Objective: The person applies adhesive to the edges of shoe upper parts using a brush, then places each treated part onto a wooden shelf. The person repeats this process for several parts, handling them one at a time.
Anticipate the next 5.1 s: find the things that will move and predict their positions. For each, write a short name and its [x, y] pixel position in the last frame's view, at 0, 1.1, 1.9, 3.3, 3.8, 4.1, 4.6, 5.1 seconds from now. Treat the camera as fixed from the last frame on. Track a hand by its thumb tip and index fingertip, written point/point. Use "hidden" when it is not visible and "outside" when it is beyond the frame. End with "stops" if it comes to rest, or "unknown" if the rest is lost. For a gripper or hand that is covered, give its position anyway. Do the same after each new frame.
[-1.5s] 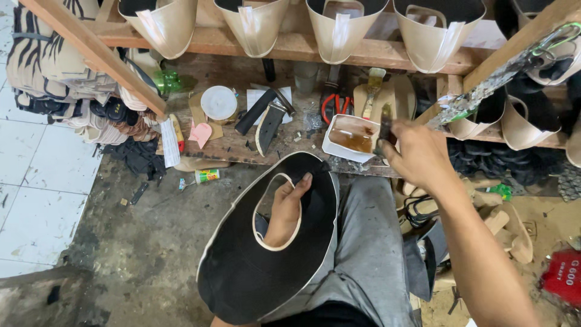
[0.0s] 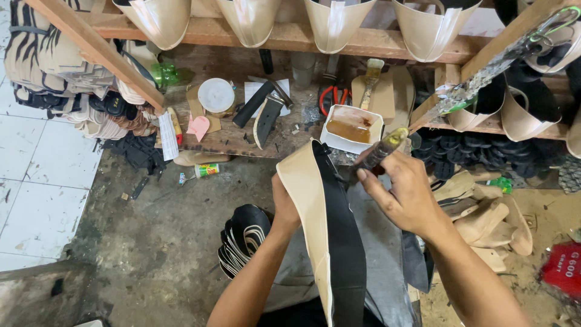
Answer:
glue brush with yellow-tipped handle: [379, 153] [379, 171] [405, 181] [400, 173] [368, 119] [369, 109] [405, 148] [395, 156]
beige shoe upper with black lining: [327, 232] [321, 226] [317, 213] [307, 203] [289, 199] [281, 193] [299, 191] [289, 187]
left hand: [316, 179]/[316, 171] [305, 169]/[298, 154] [337, 192]/[338, 187] [322, 190]/[324, 175] [314, 194]/[305, 166] [303, 187]/[307, 184] [322, 190]/[329, 193] [313, 184]/[320, 186]
right hand: [362, 173]/[360, 160] [369, 193]/[367, 180] [383, 178]/[386, 163] [374, 180]/[372, 169] [363, 128]/[367, 119] [362, 124]/[373, 118] [377, 166]/[375, 156] [381, 176]/[375, 166]

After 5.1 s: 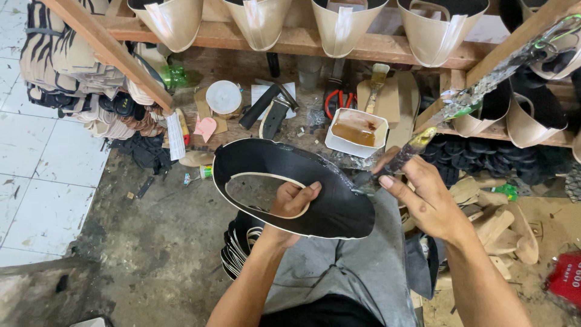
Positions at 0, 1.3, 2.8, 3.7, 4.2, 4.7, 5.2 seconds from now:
glue brush with yellow-tipped handle: [399, 160] [405, 129] [399, 155] [384, 117] [414, 155] [405, 162] [408, 168]
beige shoe upper with black lining: [294, 189] [278, 217] [278, 226] [285, 220] [303, 227] [309, 227] [304, 214]
left hand: [317, 186]/[325, 188] [307, 198]/[318, 200] [303, 195]/[314, 196] [316, 198]/[309, 215] [337, 201]/[326, 225] [330, 194]/[314, 224] [332, 199]/[332, 203]
right hand: [385, 179]/[380, 169] [380, 149]/[380, 139] [376, 170]/[373, 158] [381, 136]/[390, 131] [389, 169]/[388, 158] [383, 176]/[382, 165] [388, 182]/[384, 172]

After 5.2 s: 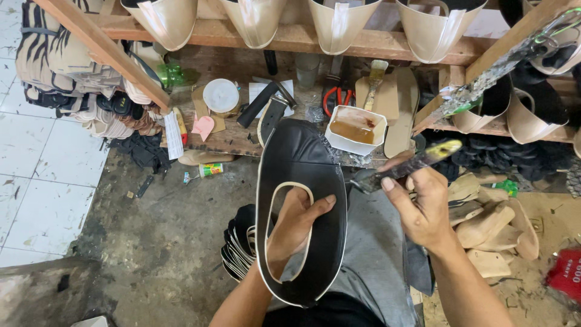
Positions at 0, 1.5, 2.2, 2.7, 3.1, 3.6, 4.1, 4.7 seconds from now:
glue brush with yellow-tipped handle: [407, 166] [390, 189] [385, 199] [408, 167] [402, 196] [394, 197] [371, 215] [419, 160]
beige shoe upper with black lining: [302, 213] [308, 202] [305, 194] [316, 204] [303, 181] [303, 177] [293, 161] [309, 189]
left hand: [331, 198]/[330, 202] [333, 192]/[335, 179] [323, 180]/[305, 195] [339, 200]/[328, 197] [329, 187]/[322, 162] [327, 177]/[314, 173] [314, 166]/[304, 165] [336, 207]/[334, 174]
right hand: [386, 180]/[383, 170] [371, 189]/[372, 175] [368, 208]/[367, 199] [384, 169]/[386, 157] [377, 193]/[381, 180] [373, 196]/[375, 184] [365, 229]/[364, 214] [388, 166]/[389, 156]

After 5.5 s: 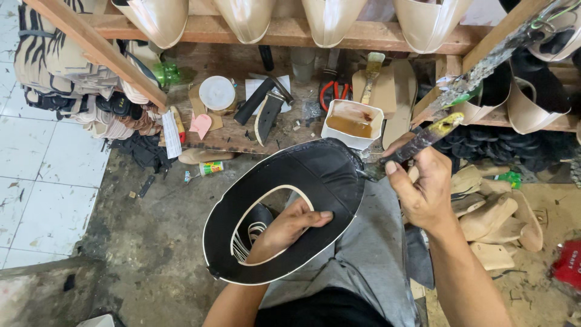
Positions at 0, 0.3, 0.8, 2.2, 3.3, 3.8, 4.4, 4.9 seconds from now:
glue brush with yellow-tipped handle: [418, 143] [403, 143] [407, 176] [411, 227] outside outside [438, 213] [378, 207]
beige shoe upper with black lining: [285, 211] [282, 212] [278, 208] [326, 190] outside outside outside hidden
left hand: [325, 215]/[330, 215] [322, 228]/[332, 220] [315, 220]/[324, 207] [328, 161]/[332, 184] unknown
right hand: [391, 165]/[391, 156] [383, 164]/[383, 154] [381, 180]/[382, 168] [360, 252]/[424, 209] outside outside [413, 215]/[460, 206] [373, 218]/[386, 193]

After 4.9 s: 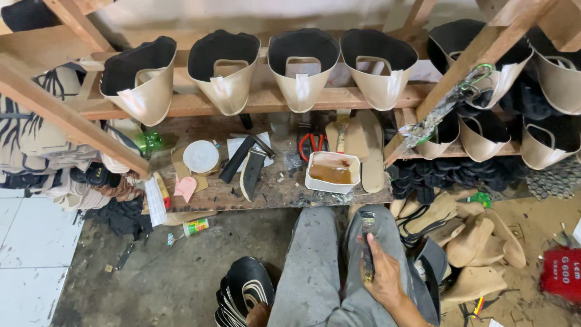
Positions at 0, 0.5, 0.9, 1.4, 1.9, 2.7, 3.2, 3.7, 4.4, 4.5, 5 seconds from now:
glue brush with yellow-tipped handle: [367, 247] [347, 241] [356, 232] [422, 232] [390, 175] [357, 138] [338, 148] [331, 163] [333, 162] [338, 156] [359, 158]
beige shoe upper with black lining: [248, 289] [232, 280] [236, 262] [349, 247] [283, 267] [280, 281] [288, 279] [290, 275] [297, 266] [292, 265] [295, 254]
left hand: [264, 291]/[263, 296] [227, 278]/[228, 281] [180, 307]/[192, 309] [277, 268]/[298, 260] [310, 269]/[311, 262] [303, 272]/[305, 264] [307, 272]/[311, 264] [306, 274]/[309, 262] [310, 269]/[313, 257] [305, 269]/[308, 257] [307, 266]/[306, 258]
right hand: [364, 258]/[371, 233] [347, 252]/[350, 227] [341, 245]/[363, 210] [374, 248]/[430, 213] [375, 181]/[370, 172] [343, 146]/[344, 146] [334, 158]/[341, 152] [329, 167]/[332, 159] [333, 169]/[338, 159] [336, 162]/[338, 153] [359, 170]/[362, 162]

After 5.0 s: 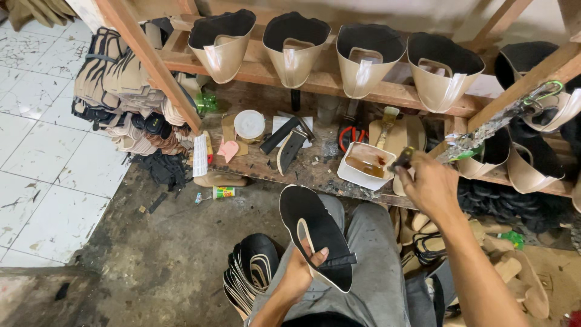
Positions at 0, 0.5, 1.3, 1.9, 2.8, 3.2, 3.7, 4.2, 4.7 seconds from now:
glue brush with yellow-tipped handle: [401, 160] [412, 157] [438, 155] [423, 194] [412, 203] [392, 212] [376, 216] [361, 211] [371, 193]
beige shoe upper with black lining: [316, 237] [317, 222] [317, 204] [310, 183] [312, 184] [316, 196] [335, 225] [332, 212] [336, 228]
left hand: [325, 250]/[325, 244] [334, 238]/[337, 228] [341, 217]/[348, 204] [348, 220]/[354, 203] [336, 211]/[342, 198] [330, 207]/[333, 193] [321, 199]/[322, 185] [321, 200]/[321, 184] [314, 206]/[314, 202]
right hand: [398, 171]/[403, 164] [405, 165]/[416, 165] [421, 160]/[419, 157] [394, 189]/[399, 177] [393, 207]/[389, 190] [387, 218]/[379, 198] [387, 226]/[370, 199] [372, 220]/[357, 200] [370, 209]/[369, 199]

